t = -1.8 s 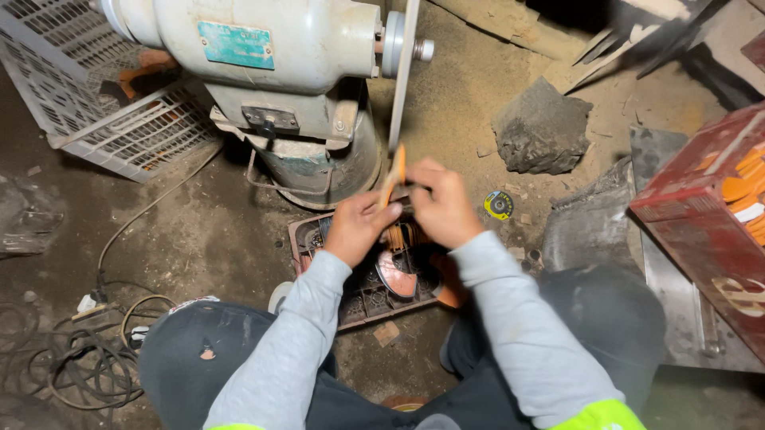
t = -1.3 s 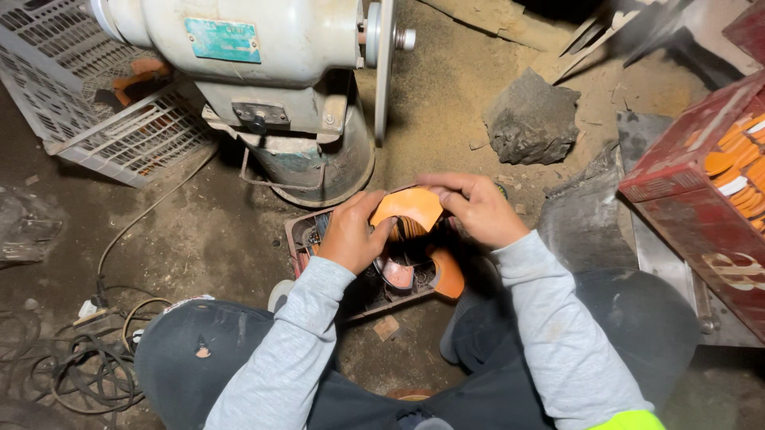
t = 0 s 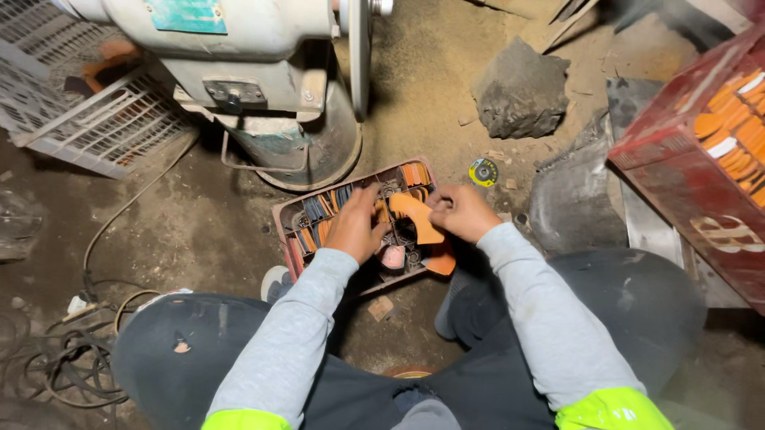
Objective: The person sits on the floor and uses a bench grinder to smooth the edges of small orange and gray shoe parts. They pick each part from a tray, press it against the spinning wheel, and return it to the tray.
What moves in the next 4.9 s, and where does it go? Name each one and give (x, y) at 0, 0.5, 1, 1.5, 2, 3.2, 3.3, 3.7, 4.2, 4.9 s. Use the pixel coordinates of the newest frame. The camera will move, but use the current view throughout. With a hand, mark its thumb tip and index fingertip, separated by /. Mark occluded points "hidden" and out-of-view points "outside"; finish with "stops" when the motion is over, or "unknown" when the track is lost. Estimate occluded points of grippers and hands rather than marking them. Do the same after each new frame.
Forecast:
orange curved shoe part: (415, 213) (442, 248) stops
orange curved shoe part: (393, 256) (393, 256) (411, 218) (413, 181) (372, 129) (375, 117) (372, 108) (368, 132) (377, 112) (383, 163)
left hand: (384, 228)/(375, 189) (377, 249)/(385, 243) (408, 231)/(402, 232) (398, 209)/(406, 212) (380, 167)/(384, 155) (379, 154)/(387, 154) (377, 143)/(384, 149) (378, 174)/(383, 168) (380, 155)/(388, 151) (369, 202)/(360, 174)
right hand: (432, 217)/(430, 209) (454, 251)/(462, 243) (411, 225)/(412, 202) (423, 174)/(415, 167) (383, 130)/(377, 104) (393, 132)/(382, 101) (391, 125)/(377, 93) (394, 154)/(372, 122) (396, 132)/(382, 95) (419, 167)/(399, 150)

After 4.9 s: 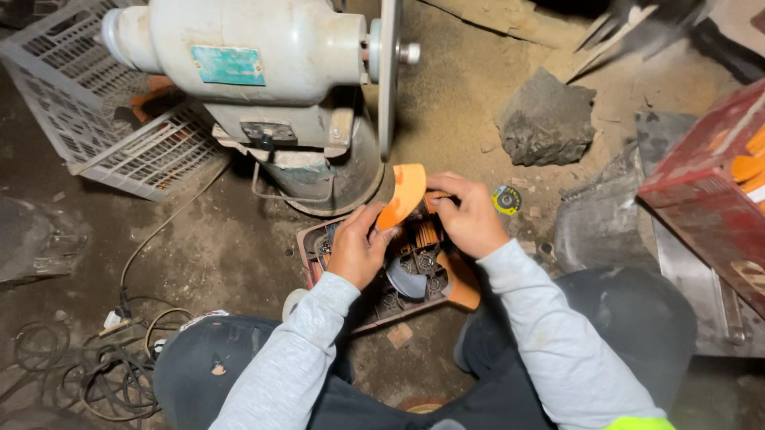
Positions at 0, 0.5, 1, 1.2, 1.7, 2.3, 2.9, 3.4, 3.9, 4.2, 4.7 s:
orange curved shoe part: (405, 195) (398, 175) (399, 156) (394, 140) (408, 217) (409, 185) (397, 155) (398, 153) (399, 204) (426, 225) (467, 286)
left hand: (390, 233)/(382, 205) (407, 214)/(397, 193) (402, 198)/(408, 190) (397, 180)/(406, 176) (443, 266)/(422, 252) (421, 218)/(418, 198) (400, 191)/(408, 197) (406, 191)/(416, 185) (407, 236)/(384, 211) (430, 250)/(434, 250) (397, 274)/(402, 264)
right hand: (441, 201)/(421, 184) (421, 195)/(400, 166) (418, 186)/(404, 144) (412, 167)/(401, 129) (426, 230)/(414, 212) (436, 173)/(421, 170) (419, 182)/(399, 155) (420, 174)/(403, 146) (438, 213)/(418, 201) (440, 226)/(431, 216) (475, 271)/(479, 258)

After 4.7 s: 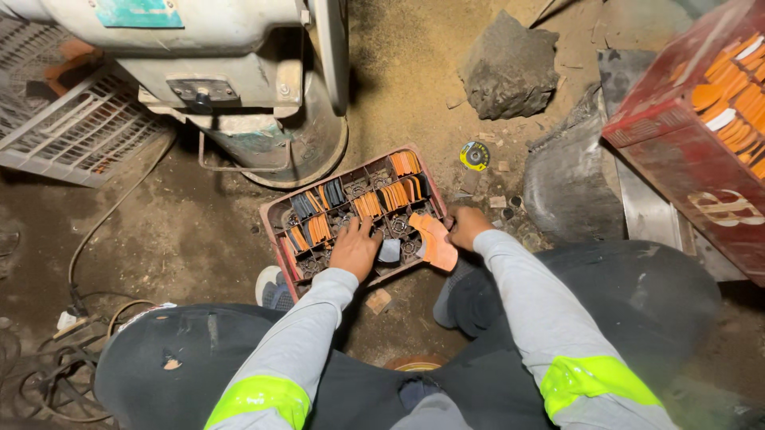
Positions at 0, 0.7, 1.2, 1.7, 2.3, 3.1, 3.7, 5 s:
gray curved shoe part: (390, 250) (389, 195) (359, 130) (345, 102) (355, 130) (386, 163) (358, 118) (346, 97)
left hand: (369, 249)/(374, 239) (377, 212)/(351, 182) (372, 176)/(376, 155) (354, 145)/(366, 140) (370, 173)/(375, 157) (380, 210)/(348, 178) (371, 162)/(374, 154) (357, 131)/(365, 133)
right hand: (448, 239)/(451, 226) (389, 208)/(394, 194) (378, 147)/(363, 118) (367, 130)/(354, 95) (379, 150)/(361, 121) (399, 178)/(393, 157) (386, 124)/(368, 112) (370, 116)/(353, 81)

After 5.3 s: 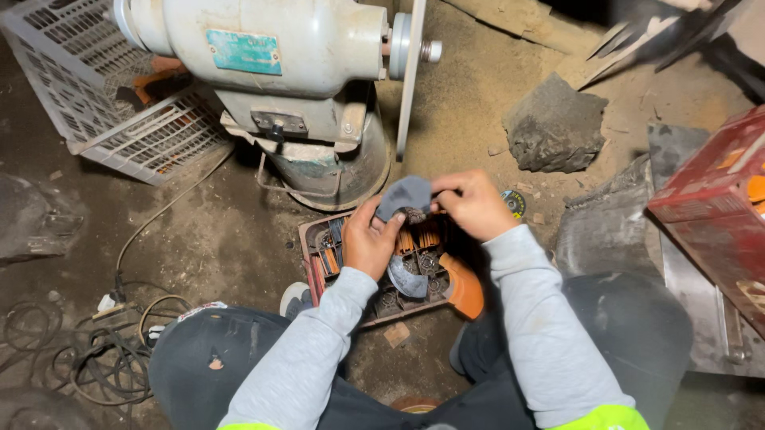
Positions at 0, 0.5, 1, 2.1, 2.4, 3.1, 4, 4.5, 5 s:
gray curved shoe part: (404, 195) (407, 152) (409, 177) (419, 205) (415, 183) (402, 224) (475, 293) stops
gray curved shoe part: (406, 278) (406, 278) (406, 278) (406, 278) (406, 278) (406, 278) (406, 278) (418, 272) (426, 211)
left hand: (401, 216)/(387, 197) (404, 181)/(413, 185) (407, 209)/(406, 192) (424, 254)/(394, 207) (423, 220)/(414, 194) (402, 260)/(384, 226) (392, 282)/(413, 261) (398, 275)/(400, 262) (417, 242)/(409, 224)
right hand: (441, 199)/(422, 195) (423, 164)/(411, 136) (436, 193)/(418, 175) (425, 214)/(431, 206) (429, 192)/(421, 175) (450, 242)/(421, 230) (475, 270)/(475, 261) (461, 264)/(470, 255) (438, 201)/(437, 194)

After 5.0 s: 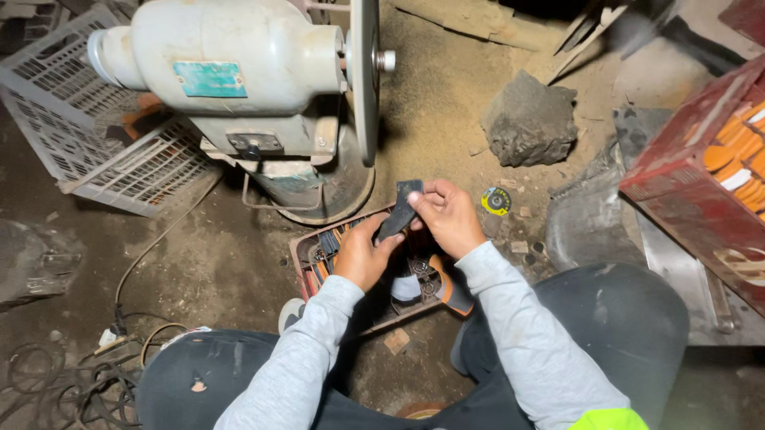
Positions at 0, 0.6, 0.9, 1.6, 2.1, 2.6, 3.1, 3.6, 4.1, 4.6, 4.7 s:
gray curved shoe part: (403, 209) (379, 153) (391, 199) (387, 189) (379, 152) (386, 179) (378, 156) (407, 228) (384, 154) (373, 199) (375, 195)
left hand: (397, 240)/(388, 223) (385, 186)/(390, 190) (388, 233)/(378, 211) (394, 225)/(388, 205) (384, 184)/(388, 191) (397, 219)/(396, 201) (380, 195)/(391, 193) (404, 251)/(376, 231) (396, 192)/(404, 188) (394, 232)/(377, 202) (393, 231)/(371, 204)
right hand: (413, 198)/(413, 192) (396, 173)/(382, 145) (421, 195)/(404, 189) (419, 182)/(399, 171) (397, 162)/(386, 136) (414, 192)/(398, 171) (398, 182)/(385, 152) (427, 212)/(419, 196) (407, 170)/(389, 146) (418, 196)/(393, 190) (419, 194)/(397, 189)

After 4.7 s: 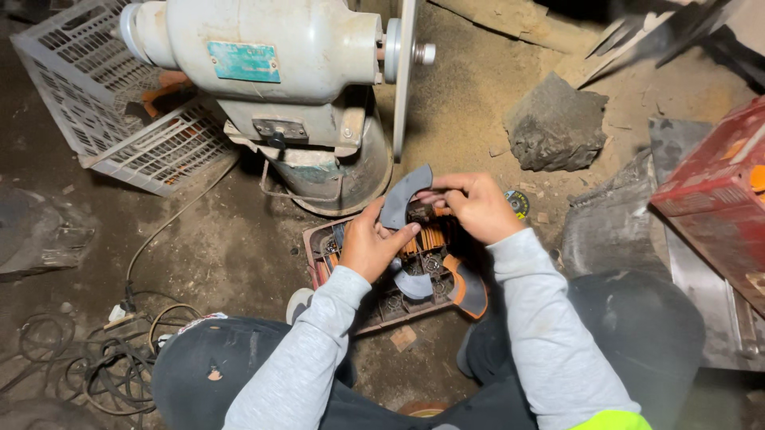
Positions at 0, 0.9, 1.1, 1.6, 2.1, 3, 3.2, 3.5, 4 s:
gray curved shoe part: (403, 193) (409, 210) (406, 178) (395, 214) (435, 241) (437, 209) (466, 230) (482, 294) (482, 294)
gray curved shoe part: (412, 284) (412, 284) (412, 284) (412, 284) (412, 284) (412, 284) (412, 284) (412, 284) (427, 267)
left hand: (414, 231)/(392, 201) (416, 242)/(391, 209) (416, 207)/(419, 191) (403, 240)/(372, 202) (432, 255)/(405, 210) (420, 234)/(438, 218) (435, 252)/(440, 256) (392, 270)/(404, 257) (410, 279)/(403, 266)
right hand: (444, 195)/(421, 187) (447, 214)/(431, 210) (429, 188)/(415, 167) (441, 222)/(418, 212) (450, 235)/(434, 210) (439, 204)/(427, 190) (467, 225)/(462, 217) (474, 272)/(479, 259) (451, 274)/(449, 246)

